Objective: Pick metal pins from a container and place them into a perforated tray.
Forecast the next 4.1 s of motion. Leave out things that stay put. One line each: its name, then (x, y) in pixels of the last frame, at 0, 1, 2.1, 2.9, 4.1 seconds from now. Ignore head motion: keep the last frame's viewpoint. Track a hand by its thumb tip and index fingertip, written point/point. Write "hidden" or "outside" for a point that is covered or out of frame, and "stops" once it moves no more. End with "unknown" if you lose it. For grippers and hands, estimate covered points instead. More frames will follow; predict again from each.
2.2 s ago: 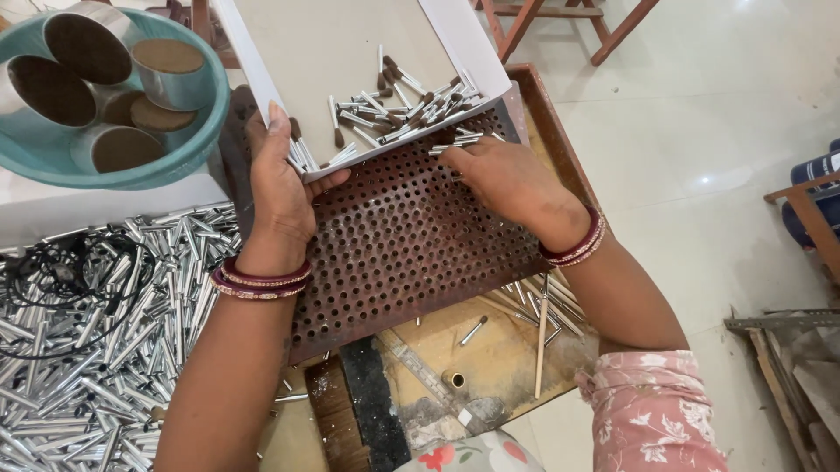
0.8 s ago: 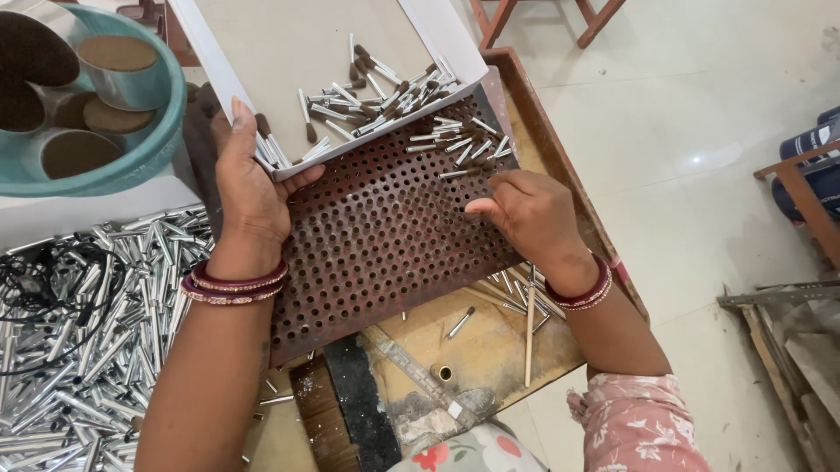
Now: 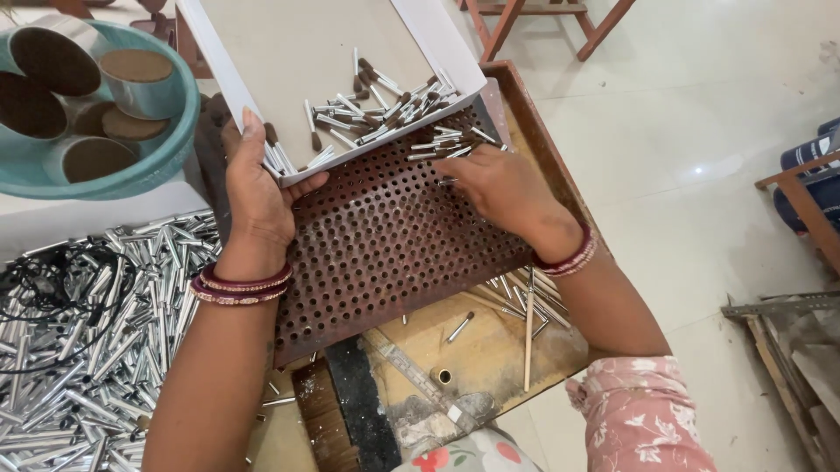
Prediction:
metal brush head: (449, 181) (462, 200) hidden hidden hidden
metal brush head: hidden (496, 159) (473, 166) hidden hidden
left hand: (245, 116)/(278, 109) (243, 119)/(282, 113) (229, 118)/(281, 111) stops
right hand: (473, 178)/(444, 161) (471, 192)/(484, 189) (484, 163)/(486, 153) (458, 171)/(483, 173) (493, 176)/(496, 164)

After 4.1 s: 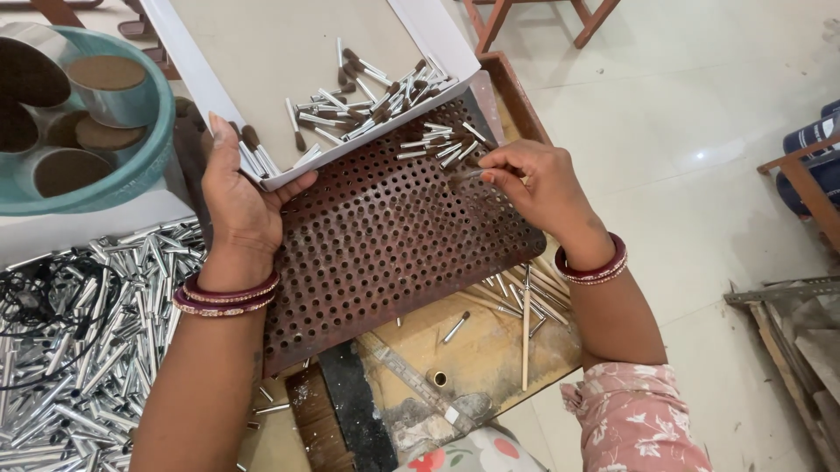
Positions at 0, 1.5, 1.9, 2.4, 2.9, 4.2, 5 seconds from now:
metal brush head: hidden hidden hidden hidden hidden (465, 158) (472, 176)
right hand: (484, 172)/(487, 160) (488, 171)/(494, 163) (464, 165)/(492, 162) (448, 169)/(477, 167) (435, 166)/(470, 174) (476, 158)/(476, 152) (483, 164)/(494, 161)

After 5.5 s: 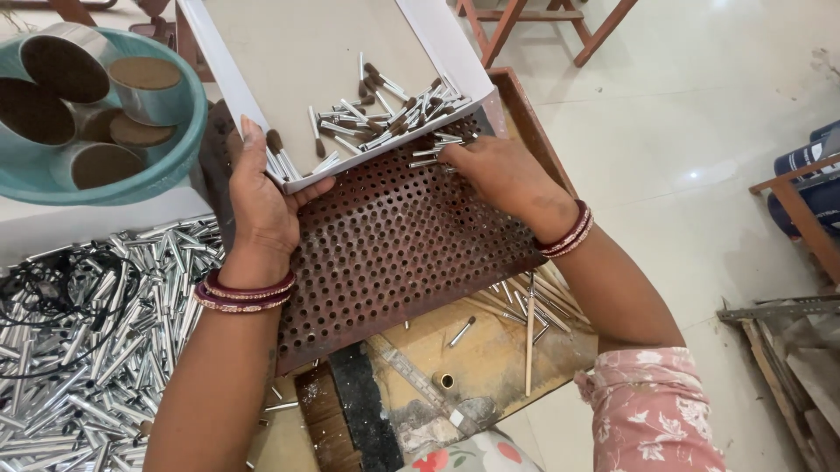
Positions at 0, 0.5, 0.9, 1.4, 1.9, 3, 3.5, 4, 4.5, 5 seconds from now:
metal brush head: (483, 142) (483, 142) (483, 142) (483, 142) (482, 139) (486, 203) hidden hidden hidden hidden
metal brush head: hidden (463, 159) (463, 159) (463, 159) (463, 159) (463, 159) (484, 175) (505, 191) (495, 202) hidden
right hand: (467, 169)/(449, 158) (515, 179)/(517, 173) (514, 184)/(517, 177) (476, 177)/(501, 181) (487, 147)/(485, 130) (500, 199)/(507, 196) (469, 162)/(453, 151) (524, 188)/(521, 180) (511, 194)/(516, 193) (440, 165)/(446, 155)

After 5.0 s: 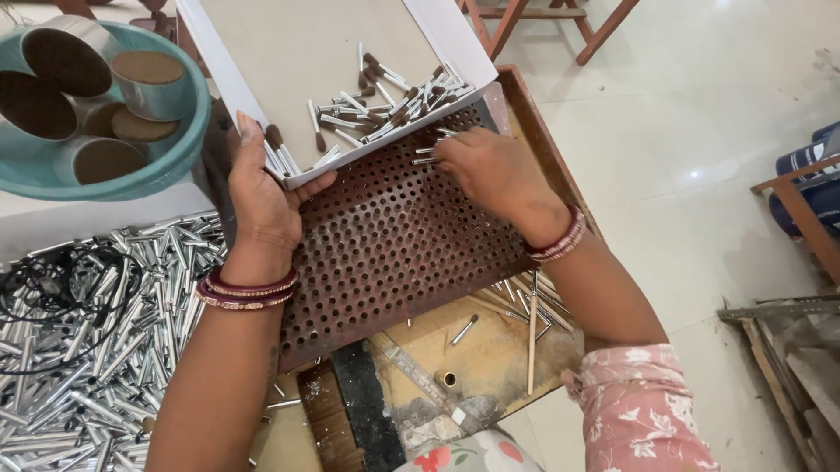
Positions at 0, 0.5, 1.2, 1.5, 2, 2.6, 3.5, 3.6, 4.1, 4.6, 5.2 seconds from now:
right hand: (442, 162)/(448, 152) (453, 159)/(439, 144) (496, 188)/(500, 181) (462, 182)/(489, 180) (461, 158)/(443, 142) (495, 193)/(494, 183) (442, 182)/(472, 182) (438, 193)/(471, 191) (470, 157)/(468, 154) (509, 192)/(511, 184) (479, 191)/(501, 188)

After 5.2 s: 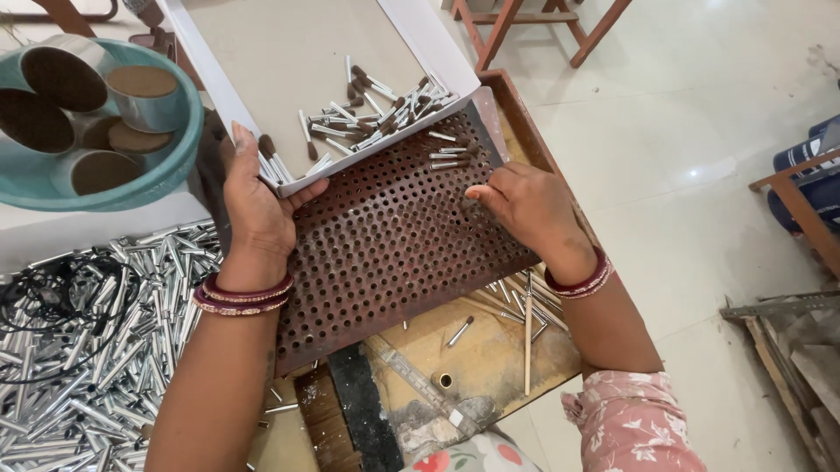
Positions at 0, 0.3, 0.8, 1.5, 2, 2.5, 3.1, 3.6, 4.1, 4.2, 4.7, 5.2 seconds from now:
metal brush head: hidden hidden (478, 159) (483, 193) hidden hidden hidden hidden hidden hidden hidden hidden
metal brush head: hidden hidden (454, 149) (454, 149) (454, 149) (461, 175) (469, 207) hidden hidden hidden hidden hidden
metal brush head: (449, 165) (449, 165) (449, 165) (449, 165) (449, 165) (449, 165) (449, 165) (449, 165) (495, 182) (503, 185) (504, 209) hidden
right hand: (468, 193)/(490, 190) (445, 167)/(446, 159) (490, 162)/(487, 151) (499, 189)/(503, 185) (454, 165)/(464, 158) (470, 161)/(461, 140) (482, 203)/(483, 194) (438, 181)/(463, 176) (504, 163)/(493, 150) (524, 185)/(523, 177) (517, 204)/(521, 200) (465, 173)/(490, 176)

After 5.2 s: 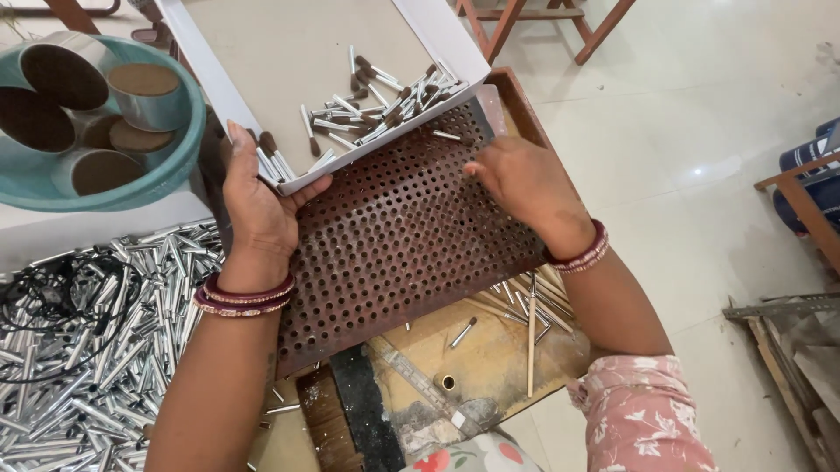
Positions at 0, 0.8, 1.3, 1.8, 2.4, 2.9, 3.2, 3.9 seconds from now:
white cardboard box: (322, 72) (325, 78) (330, 79) (339, 66) (345, 54) (338, 58) (328, 49) (305, 63)
metal brush head: (449, 136) (485, 216) hidden hidden hidden hidden hidden hidden
bunch of metal brush heads: hidden hidden hidden (431, 105) (416, 116) (402, 118) (404, 76) (422, 153)
left hand: (230, 128)/(280, 119) (234, 130)/(280, 119) (240, 132)/(280, 119) (257, 128)/(266, 113) (284, 140)/(269, 110) (288, 139)/(272, 112) (277, 136)/(262, 111) (237, 129)/(263, 120)
right hand: (469, 173)/(494, 176) (503, 213)/(504, 203) (474, 210)/(493, 207) (443, 176)/(471, 173) (415, 156)/(394, 90) (410, 128)/(411, 110) (419, 94)/(429, 80) (444, 166)/(445, 145)

